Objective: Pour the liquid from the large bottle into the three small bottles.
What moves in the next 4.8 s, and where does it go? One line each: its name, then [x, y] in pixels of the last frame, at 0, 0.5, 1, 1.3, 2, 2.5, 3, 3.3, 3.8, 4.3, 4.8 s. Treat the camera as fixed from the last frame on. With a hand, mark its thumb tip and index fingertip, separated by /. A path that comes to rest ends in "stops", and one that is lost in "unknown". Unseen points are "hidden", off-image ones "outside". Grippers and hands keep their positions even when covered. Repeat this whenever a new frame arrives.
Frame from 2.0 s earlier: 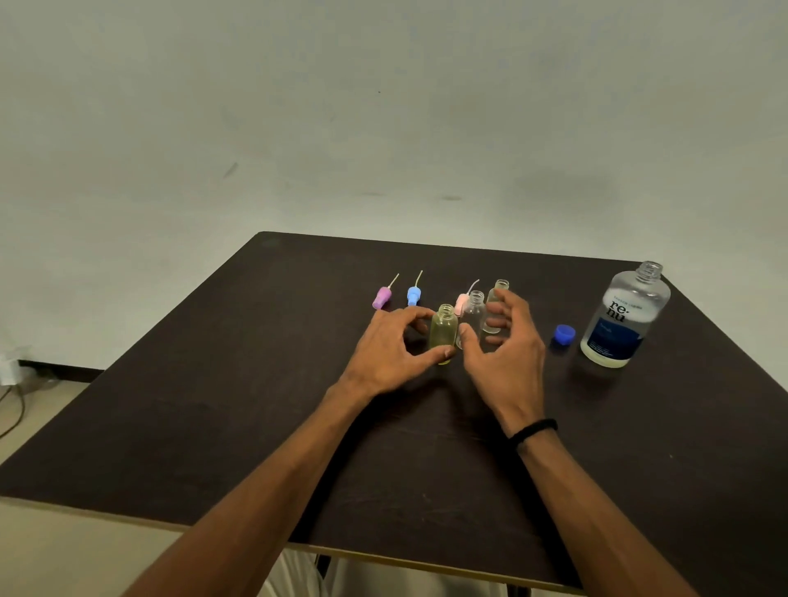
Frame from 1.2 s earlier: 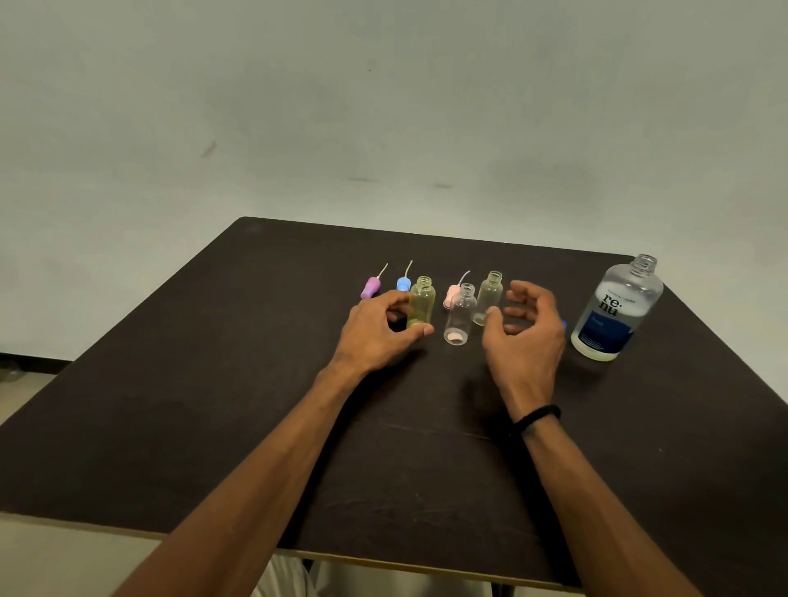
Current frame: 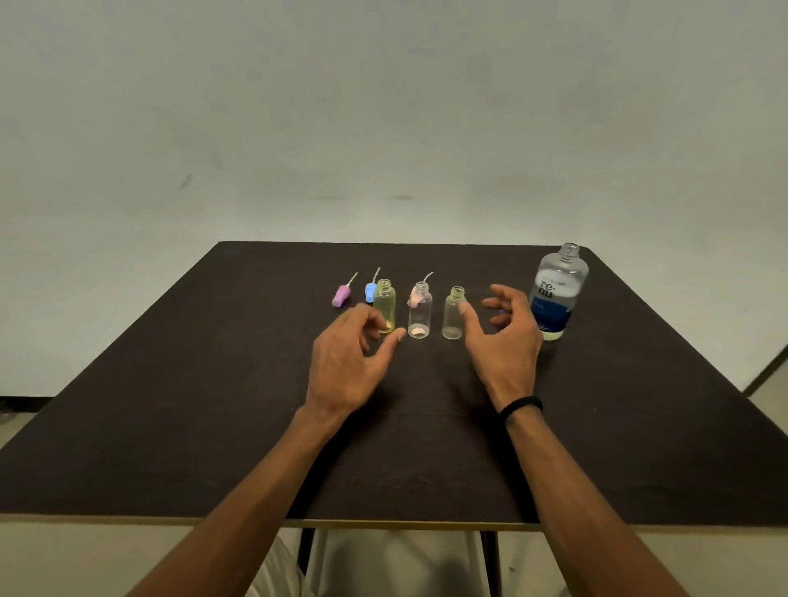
large clear Renu bottle with blue label: [555, 293] [555, 293] [558, 291] [558, 292] [556, 277] [547, 279] stops
small pale green-tinted bottle: [453, 313] [453, 313] [453, 313] [464, 312] [499, 294] [499, 296] [492, 295] stops
left hand: [402, 332]/[383, 325] [476, 318]/[456, 284] [479, 310]/[451, 271] [475, 312]/[451, 279] [513, 290]/[495, 275] [512, 295]/[494, 274] [506, 292]/[488, 273] [504, 293]/[489, 271] stops
right hand: [464, 304]/[493, 287] [538, 300]/[604, 276] [527, 301]/[582, 271] [532, 297]/[581, 274] [532, 291]/[575, 261] [526, 301]/[564, 263] [524, 301]/[560, 262] [525, 304]/[558, 262] [529, 305]/[557, 262] [535, 306]/[558, 261] [543, 307]/[558, 260]

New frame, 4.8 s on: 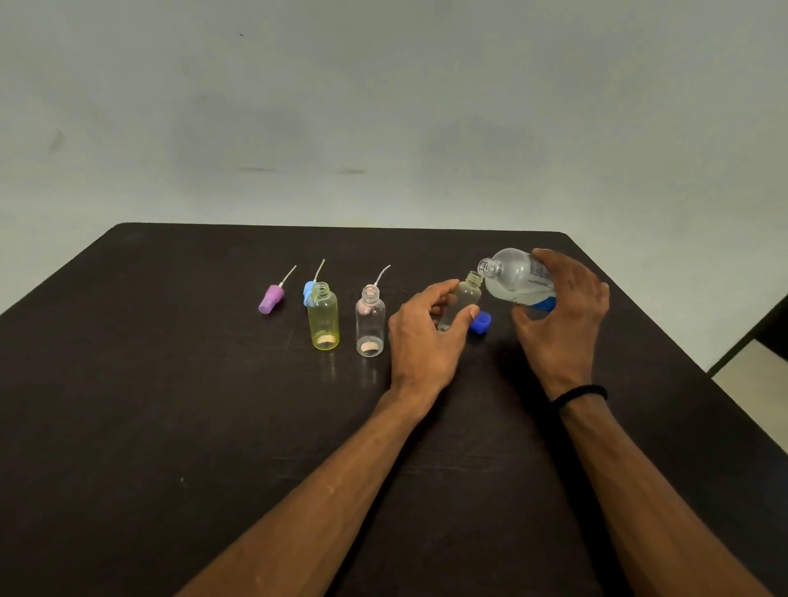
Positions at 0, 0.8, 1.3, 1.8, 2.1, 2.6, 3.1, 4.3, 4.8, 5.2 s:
right hand: [519, 311]/[540, 255] [523, 310]/[541, 252] [526, 310]/[541, 252] [530, 311]/[541, 251] stops

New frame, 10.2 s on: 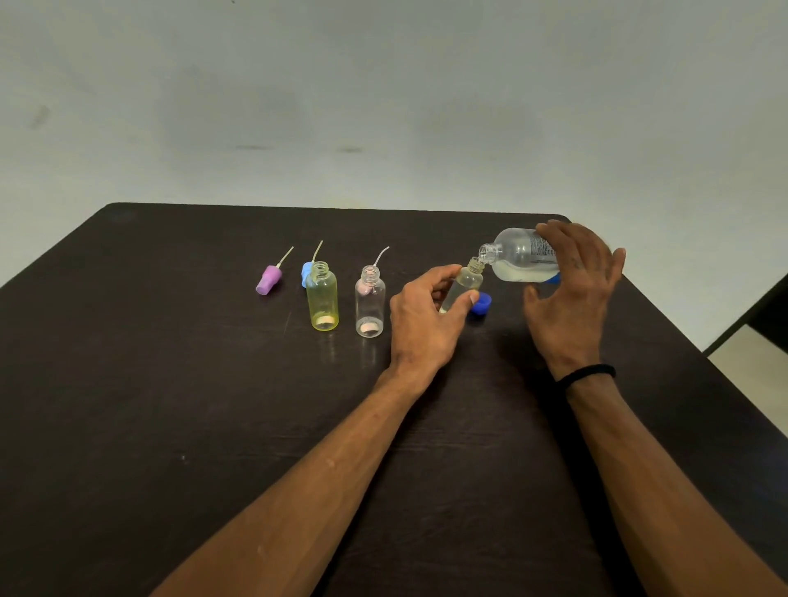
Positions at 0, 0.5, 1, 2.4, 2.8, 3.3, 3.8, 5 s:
large clear Renu bottle with blue label: [533, 255] [532, 255] [532, 254] [532, 255] [533, 255] [532, 256] [521, 263] [540, 272]
left hand: [474, 292]/[458, 264] [475, 292]/[458, 262] [474, 292]/[457, 262] [474, 292]/[457, 263] [474, 292]/[457, 262] [474, 292]/[459, 263] [472, 287]/[454, 260] [460, 302]/[428, 269]
right hand: [536, 289]/[545, 228] [536, 288]/[546, 227] [535, 288]/[546, 227] [535, 288]/[545, 228] [536, 289]/[544, 228] [536, 290]/[545, 228] [514, 292]/[534, 237] [511, 274]/[560, 253]

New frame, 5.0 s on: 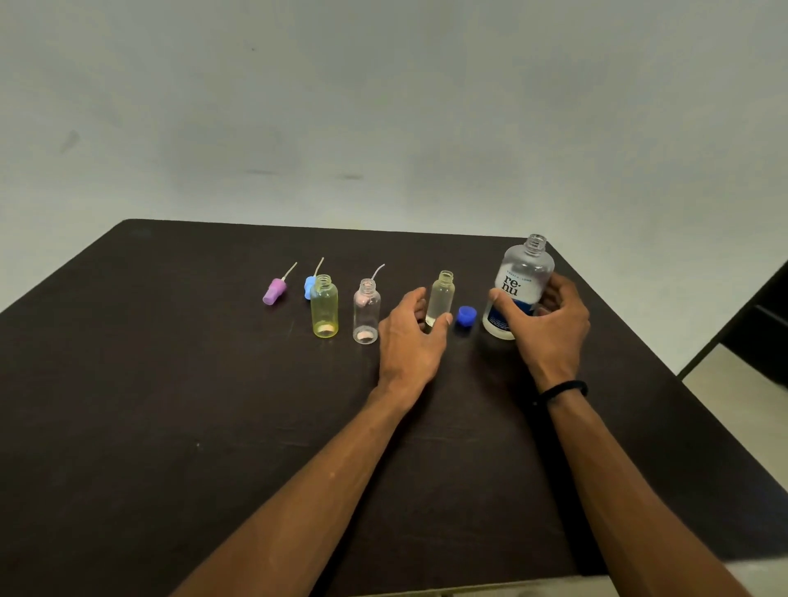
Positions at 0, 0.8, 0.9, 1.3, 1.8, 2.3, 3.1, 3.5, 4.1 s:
large clear Renu bottle with blue label: [518, 288] [518, 311] [517, 310] [517, 312] [510, 308] [513, 306] [505, 309] stops
small clear bottle: [366, 313] [366, 313] [366, 313] [368, 315] [409, 326] [431, 320] [432, 331] stops
left hand: [448, 313]/[420, 283] [385, 313]/[352, 282] [389, 311]/[355, 279] [382, 315]/[360, 293] [416, 319]/[399, 288] [429, 308]/[426, 288] [445, 328]/[433, 296] [448, 336]/[431, 301] [446, 338]/[428, 299]
right hand: [493, 289]/[537, 271] [491, 315]/[542, 289] [492, 315]/[541, 290] [490, 315]/[541, 289] [480, 320]/[534, 286] [490, 328]/[538, 284] [489, 334]/[527, 284] [492, 335]/[523, 282] [496, 335]/[519, 279]

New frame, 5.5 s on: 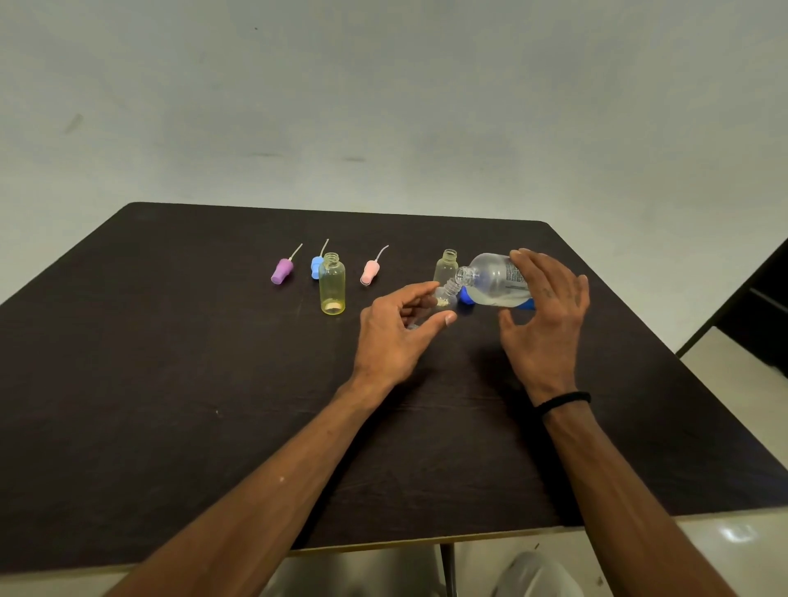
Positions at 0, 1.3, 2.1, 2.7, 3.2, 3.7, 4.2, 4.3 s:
right hand: [504, 311]/[520, 253] [512, 311]/[524, 253] [515, 311]/[523, 251] stops

